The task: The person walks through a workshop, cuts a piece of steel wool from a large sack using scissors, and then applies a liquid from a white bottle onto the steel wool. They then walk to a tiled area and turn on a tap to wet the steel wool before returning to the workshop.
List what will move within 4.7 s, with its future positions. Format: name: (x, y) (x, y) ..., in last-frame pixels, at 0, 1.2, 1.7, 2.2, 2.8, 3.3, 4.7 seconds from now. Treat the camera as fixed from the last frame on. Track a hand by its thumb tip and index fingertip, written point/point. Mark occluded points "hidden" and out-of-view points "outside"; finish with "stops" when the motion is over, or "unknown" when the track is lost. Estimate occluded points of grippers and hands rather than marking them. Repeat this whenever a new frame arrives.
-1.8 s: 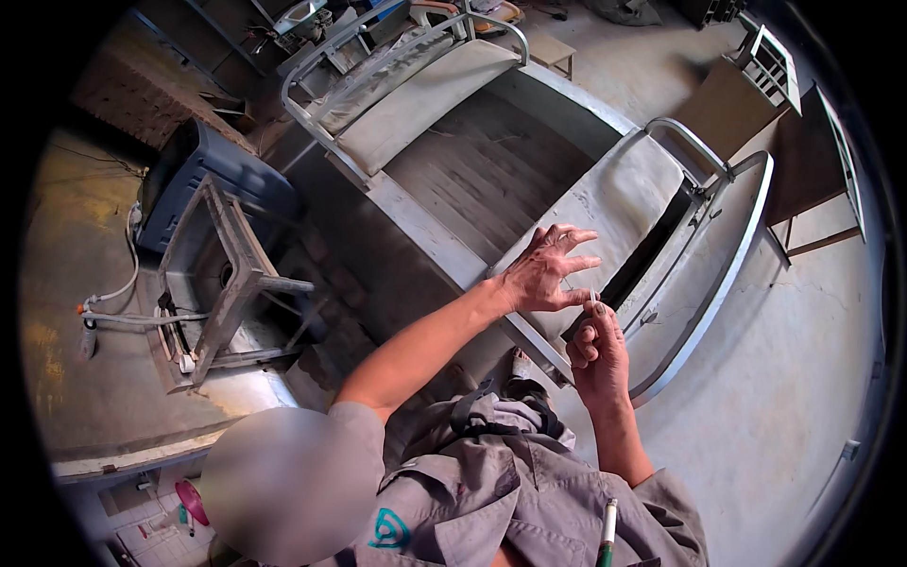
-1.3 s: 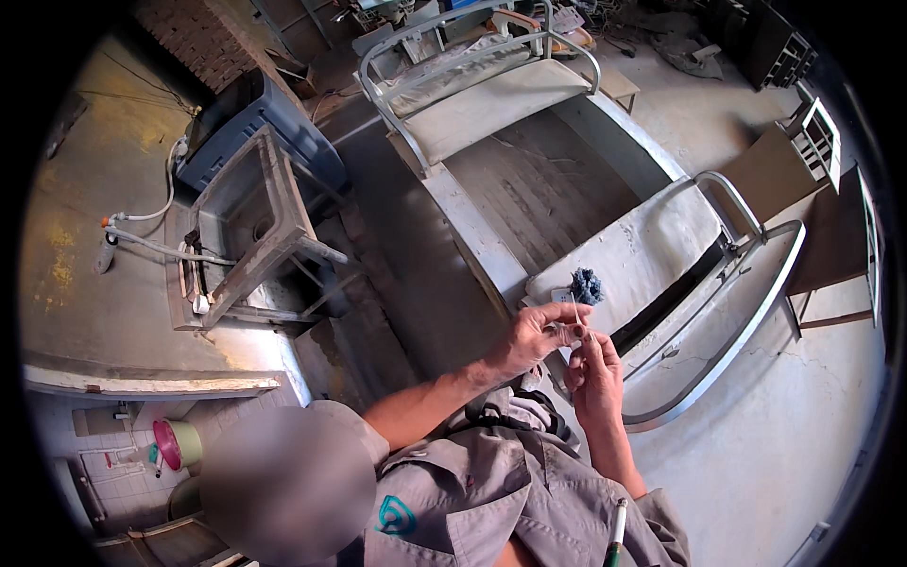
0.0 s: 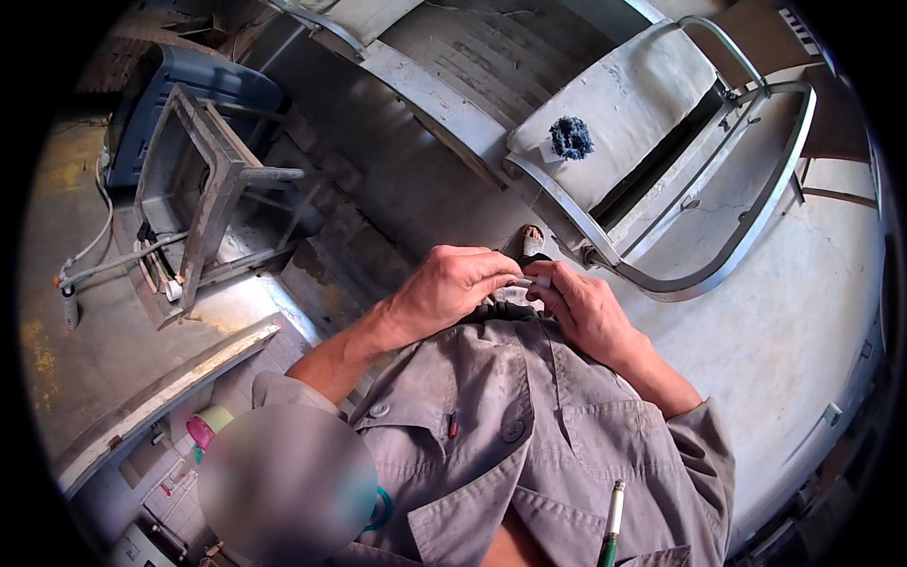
thin pointed bottle nozzle cap: (522, 282) (522, 289) (520, 297) (542, 272) (570, 240) (466, 212) (430, 292)
left hand: (511, 277)/(518, 266) (510, 289)/(513, 280) (507, 300)/(512, 291) (507, 315)/(520, 299) (502, 233)/(480, 152) (484, 213)/(509, 219) (442, 302)/(455, 296)
right hand: (540, 295)/(537, 273) (534, 300)/(535, 280) (529, 308)/(541, 295) (532, 303)/(535, 331) (588, 244)/(563, 268) (500, 235)/(500, 250) (560, 154)/(559, 142)

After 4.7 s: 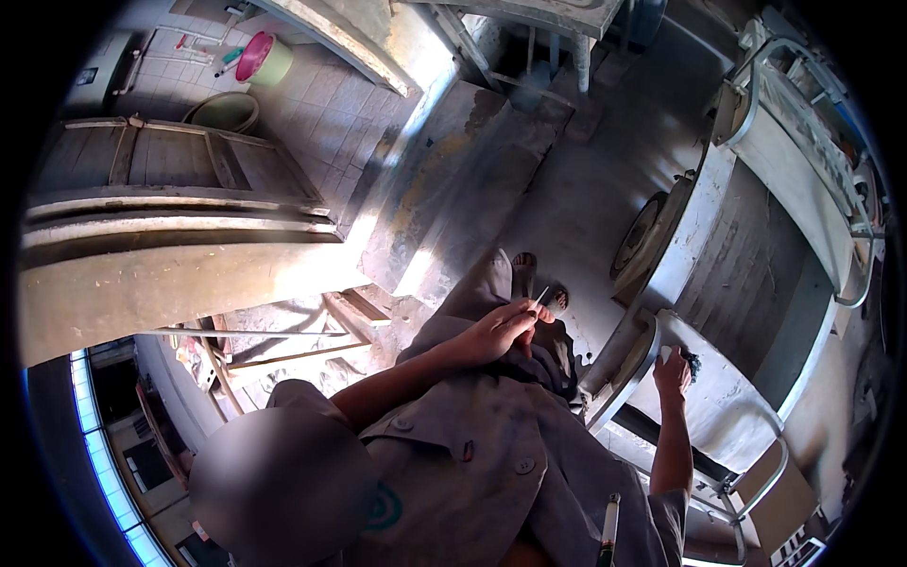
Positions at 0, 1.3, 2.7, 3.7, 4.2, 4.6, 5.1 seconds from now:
small white plastic bottle: (666, 354) (468, 225) (207, 63) outside outside outside outside
thin pointed bottle nozzle cap: (539, 301) (452, 228) (192, 74) outside outside outside hidden
left hand: (533, 317)/(541, 327) (460, 234)/(469, 207) (212, 72)/(209, 66) outside outside outside outside
right hand: (661, 357)/(671, 354) (483, 216)/(471, 225) (195, 72)/(194, 67) outside outside outside outside

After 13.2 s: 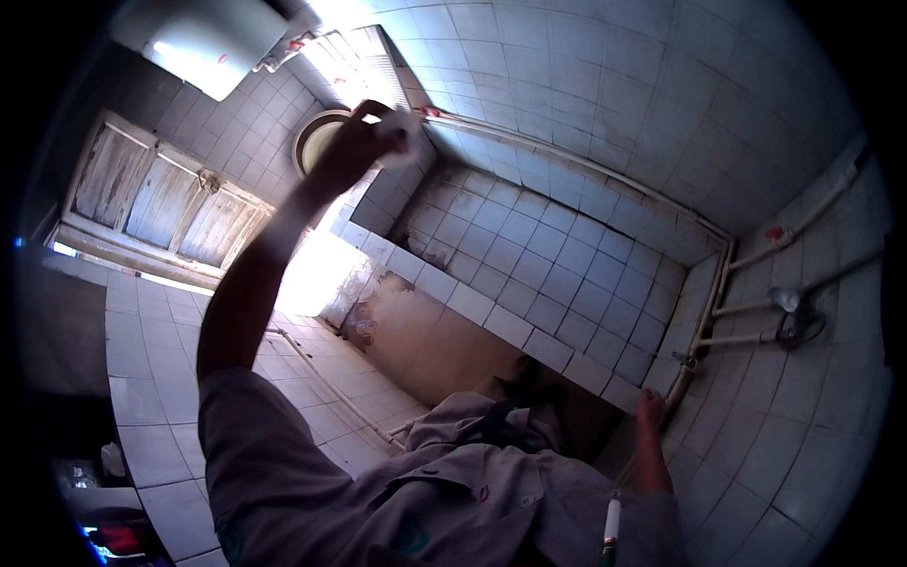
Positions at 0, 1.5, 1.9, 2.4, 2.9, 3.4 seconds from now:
small white plastic bottle: (398, 137) (495, 182) (489, 184) (487, 186) stops
left hand: (390, 143)/(389, 129) (492, 185)/(500, 170) (484, 193)/(490, 179) (478, 194)/(483, 183) (479, 196)/(482, 187) (478, 199)/(478, 192)
right hand: (643, 387)/(642, 395) (632, 410)/(627, 412) stops

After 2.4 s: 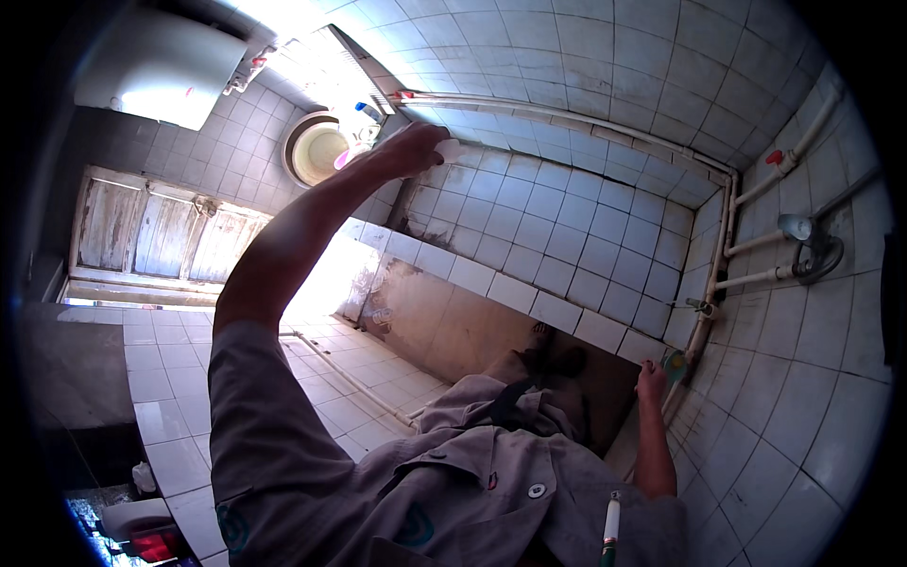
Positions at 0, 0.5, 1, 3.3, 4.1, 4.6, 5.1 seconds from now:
small white plastic bottle: (448, 150) (447, 152) (448, 156) (457, 155) (458, 166) (452, 170) (449, 172)
left hand: (440, 160)/(444, 148) (442, 162)/(444, 153) (442, 165)/(440, 158) (452, 163)/(451, 152) (447, 165)/(451, 160) (440, 169)/(444, 167) (434, 175)/(439, 169)
right hand: (647, 360)/(642, 364) (648, 360)/(641, 362) (649, 361)/(642, 363) (652, 346)/(649, 342) (603, 415)/(597, 410) (597, 415)/(593, 411) (595, 417)/(591, 413)

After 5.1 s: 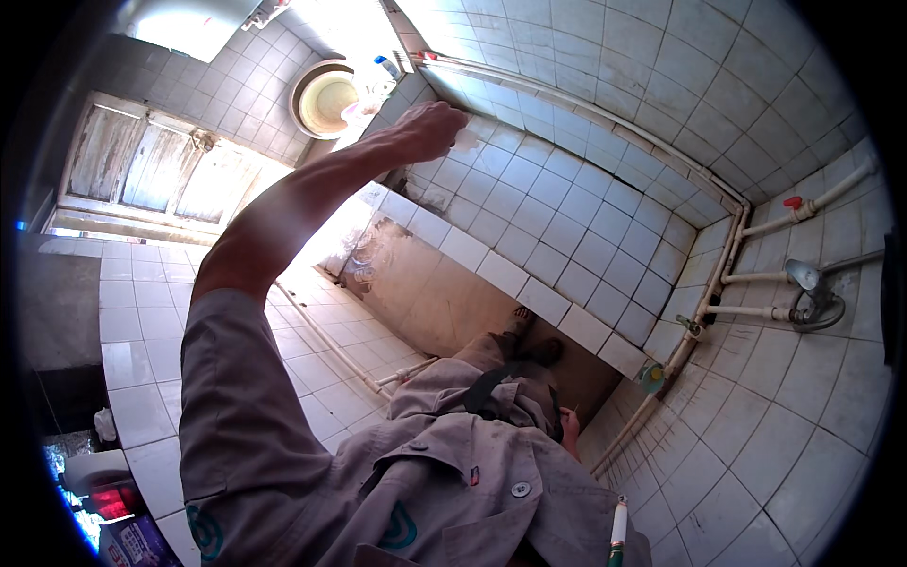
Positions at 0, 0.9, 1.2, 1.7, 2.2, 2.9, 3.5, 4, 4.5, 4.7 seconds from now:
small white plastic bottle: (465, 139) (460, 139) (460, 143) (453, 128) (424, 119) (389, 329) (352, 361) (315, 331) (292, 279) (283, 262)
thin pointed bottle nozzle cap: hidden hidden hidden (576, 410) hidden hidden hidden (355, 199) (311, 158) (276, 158)
left hand: (448, 140)/(455, 135) (449, 148)/(452, 132) (449, 150)/(450, 136) (455, 132)/(455, 121) (422, 122)/(429, 113) (389, 333)/(386, 323) (353, 361)/(352, 355) (316, 330)/(316, 331) (293, 276)/(291, 281) (285, 258)/(281, 263)
right hand: (564, 413)/(561, 408) (568, 410)/(564, 406) (568, 410)/(564, 405) (568, 411)/(564, 405) (572, 404)/(567, 398) (542, 352)/(539, 348) (446, 249)/(445, 258) (353, 194)/(354, 200) (307, 161)/(314, 164) (272, 161)/(281, 164)

